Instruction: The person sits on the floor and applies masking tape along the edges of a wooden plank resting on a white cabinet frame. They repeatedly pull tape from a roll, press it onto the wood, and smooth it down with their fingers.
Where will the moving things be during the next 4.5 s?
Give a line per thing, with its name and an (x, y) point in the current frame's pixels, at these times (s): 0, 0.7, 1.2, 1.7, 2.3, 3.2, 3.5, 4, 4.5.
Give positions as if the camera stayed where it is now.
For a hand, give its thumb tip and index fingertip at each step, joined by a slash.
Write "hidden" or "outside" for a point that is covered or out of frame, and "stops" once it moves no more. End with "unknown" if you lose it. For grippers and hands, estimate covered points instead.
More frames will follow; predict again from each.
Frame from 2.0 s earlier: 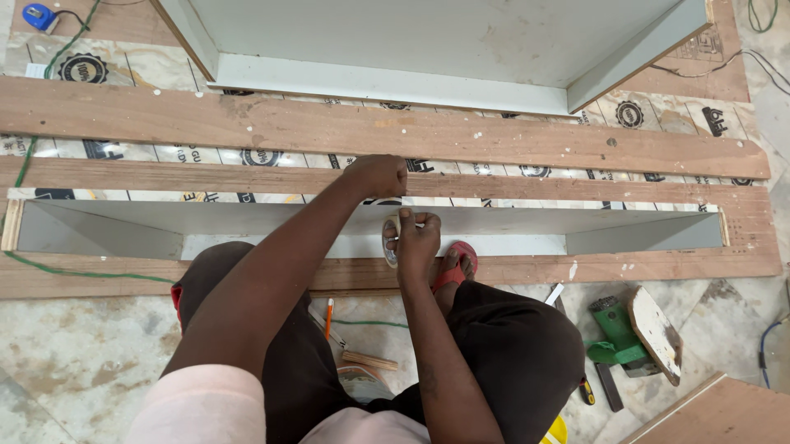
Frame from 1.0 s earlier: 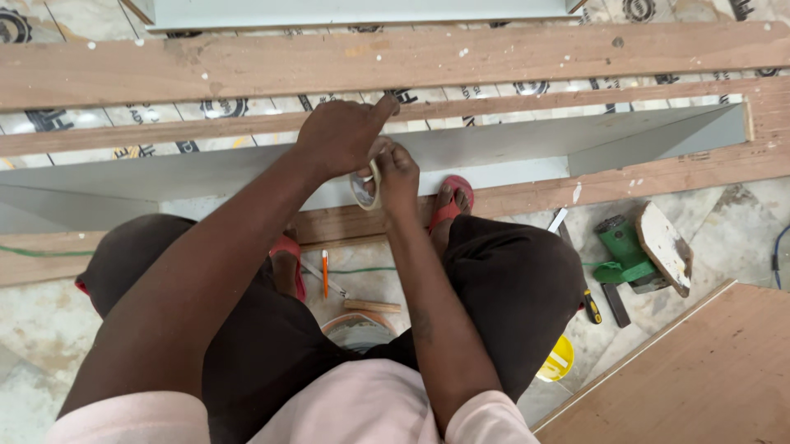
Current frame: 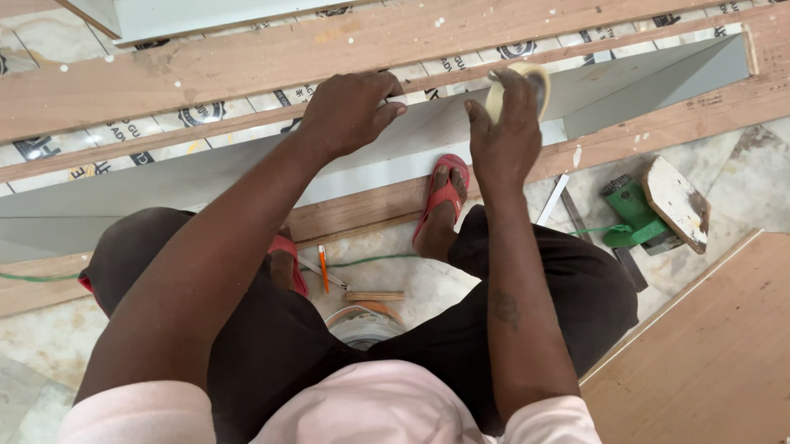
roll of cream masking tape: (518, 94) (489, 82) (492, 83) (497, 66) (515, 61) (513, 93) (519, 87) (483, 144) (482, 97)
left hand: (402, 110)/(391, 102) (399, 119)/(389, 111) (402, 117)/(392, 112) (401, 108)/(393, 107) (402, 111)/(398, 101) (431, 114)/(428, 85) (431, 114)/(428, 83) (447, 163)/(435, 139) (429, 150)/(427, 154)
right hand: (471, 101)/(500, 72) (431, 107)/(455, 67) (434, 107)/(458, 69) (466, 77)/(487, 42) (494, 56)/(513, 39) (503, 95)/(509, 74) (509, 94)/(518, 55) (458, 181)/(464, 103) (455, 140)/(453, 118)

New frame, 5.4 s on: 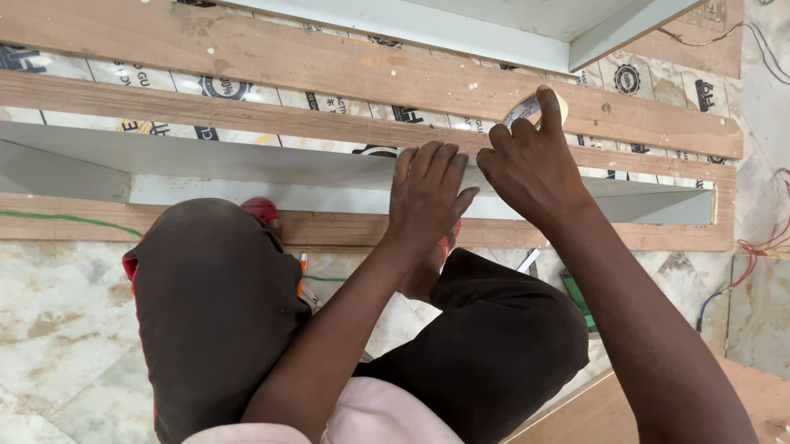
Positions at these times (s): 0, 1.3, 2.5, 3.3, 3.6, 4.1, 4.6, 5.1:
roll of cream masking tape: (536, 115) (543, 131) (528, 103) (514, 91) (499, 102) (489, 113) (496, 54) (491, 82)
left hand: (475, 189)/(462, 151) (474, 156)/(467, 160) (482, 170)/(468, 162) (479, 176)/(460, 161) (474, 166)/(464, 142) (450, 157)/(459, 151) (449, 158)/(450, 151) (445, 162)/(464, 143)
right hand: (499, 158)/(503, 168) (499, 159)/(504, 167) (501, 139)/(504, 146) (485, 146)/(494, 129) (484, 139)/(485, 117) (467, 141)/(477, 119) (488, 112)/(488, 109) (464, 134)/(465, 118)

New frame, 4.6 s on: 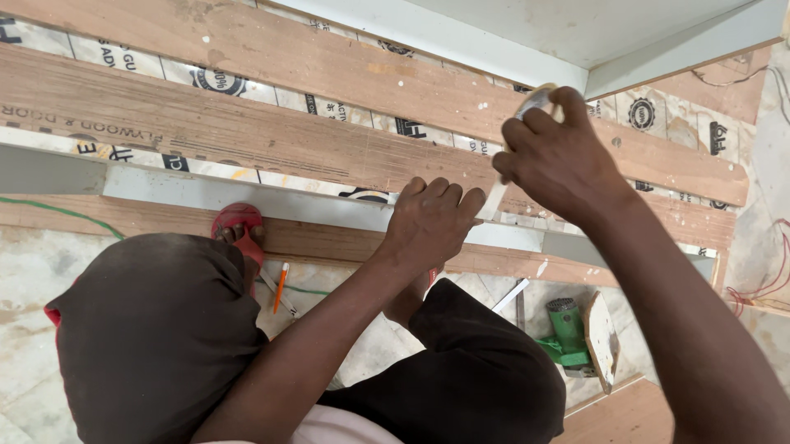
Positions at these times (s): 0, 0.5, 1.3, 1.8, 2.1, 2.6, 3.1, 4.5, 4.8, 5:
roll of cream masking tape: (535, 111) (521, 132) hidden hidden hidden (526, 174) (651, 222) (490, 269) (470, 258) (468, 262)
left hand: (463, 212)/(466, 206) (457, 214)/(482, 198) (468, 226)/(454, 220) (474, 234)/(460, 220) (473, 234)/(461, 219) (480, 242)/(462, 228) (513, 209)/(468, 203) (375, 207)/(398, 154) (410, 213)/(387, 169) (396, 198)/(393, 168)
right hand: (514, 171)/(515, 168) (482, 181)/(485, 163) (477, 194)/(457, 181) (465, 201)/(471, 194) (470, 208)/(468, 199) (512, 180)/(509, 172) (678, 210)/(700, 192) (493, 256)/(512, 245) (472, 247)/(492, 235) (466, 249)/(488, 238)

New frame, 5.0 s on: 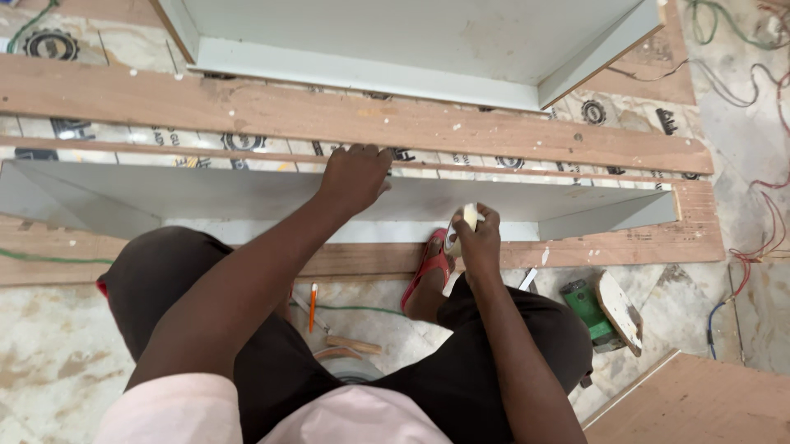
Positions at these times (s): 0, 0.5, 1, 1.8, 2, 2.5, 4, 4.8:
roll of cream masking tape: (463, 229) (462, 224) (433, 235) (424, 224) (423, 227) (420, 224) stops
left hand: (387, 186)/(379, 163) (342, 183)/(333, 166) (419, 190)/(421, 161) (431, 186)/(419, 187) (433, 170)/(421, 171) (437, 161)/(424, 161) (437, 159)/(425, 159) (425, 174)/(421, 171)
right hand: (456, 216)/(474, 207) (452, 218)/(471, 206) (441, 215)/(438, 205) (430, 219)/(454, 201) (427, 213)/(436, 203) (430, 203)/(432, 200) (427, 201)/(424, 196) (426, 191)/(426, 200)

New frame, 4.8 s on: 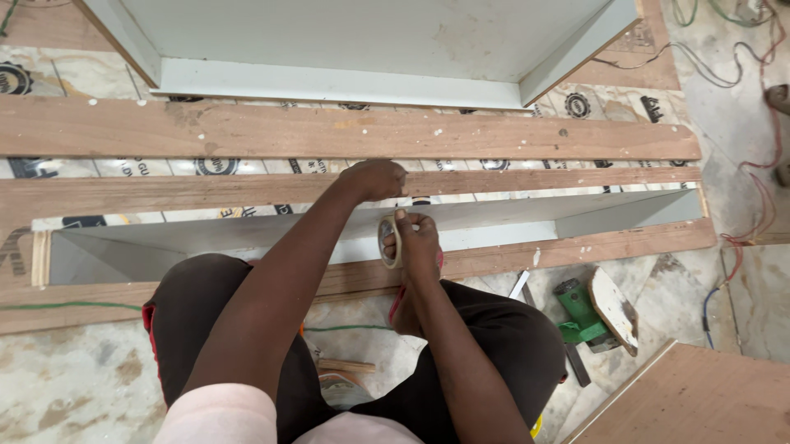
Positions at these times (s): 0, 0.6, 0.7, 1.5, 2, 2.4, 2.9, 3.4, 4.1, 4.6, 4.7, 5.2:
roll of cream masking tape: (391, 242) (394, 229) (393, 228) (397, 221) (386, 233) (410, 249) (391, 247) (393, 251) (380, 224) (375, 234) stops
left hand: (399, 191)/(396, 187) (418, 177)/(400, 173) (415, 192)/(399, 177) (398, 191)/(400, 179) (407, 182)/(410, 171) (408, 198)/(404, 170) (425, 192)/(403, 180) (404, 167)/(394, 163) (386, 187)/(368, 188) (381, 162)/(370, 163) stops
right hand: (400, 210)/(402, 218) (402, 198)/(405, 207) (402, 196)/(405, 204) (410, 197)/(404, 195) (408, 207)/(401, 208) (420, 221)/(420, 225) (393, 224)/(396, 222) (388, 233)/(391, 224) (374, 218)/(400, 196) (379, 211)/(387, 207) stops

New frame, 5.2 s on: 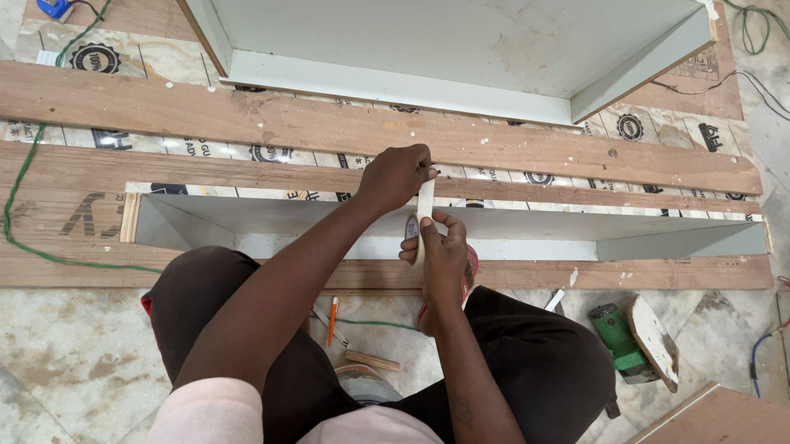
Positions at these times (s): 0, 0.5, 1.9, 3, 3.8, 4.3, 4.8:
roll of cream masking tape: (416, 242) (407, 243) (395, 243) (400, 243) (396, 229) (388, 234) (382, 238)
left hand: (436, 172)/(424, 173) (430, 176)/(419, 176) (418, 211)/(415, 194) (412, 218)/(398, 208) (410, 167)/(398, 166) (406, 174)/(395, 173) (387, 187)/(386, 188)
right hand: (426, 220)/(432, 216) (420, 218)/(422, 217) (421, 215)/(413, 215) (399, 232)/(405, 213) (406, 213)/(414, 214) (401, 210)/(408, 213) (395, 206)/(397, 214)

